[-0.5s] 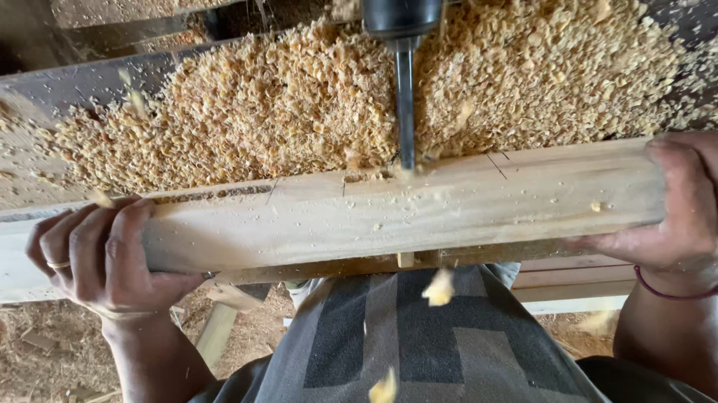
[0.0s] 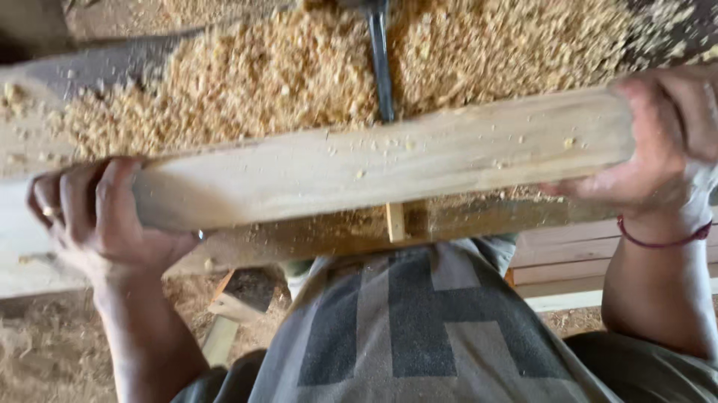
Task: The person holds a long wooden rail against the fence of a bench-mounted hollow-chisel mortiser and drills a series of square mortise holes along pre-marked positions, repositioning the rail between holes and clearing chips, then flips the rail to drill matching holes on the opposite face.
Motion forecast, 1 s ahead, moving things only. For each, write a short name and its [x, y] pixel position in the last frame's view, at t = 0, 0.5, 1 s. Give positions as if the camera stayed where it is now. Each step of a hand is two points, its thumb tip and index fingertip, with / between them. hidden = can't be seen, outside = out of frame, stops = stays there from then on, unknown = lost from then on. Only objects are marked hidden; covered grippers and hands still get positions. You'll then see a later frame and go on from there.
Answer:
long pale wooden rail: [359, 171] [367, 213] [367, 199]
left hand: [220, 222]/[134, 158] [237, 267]/[172, 217] [227, 247]/[159, 197]
right hand: [529, 170]/[620, 94] [535, 222]/[606, 148] unknown

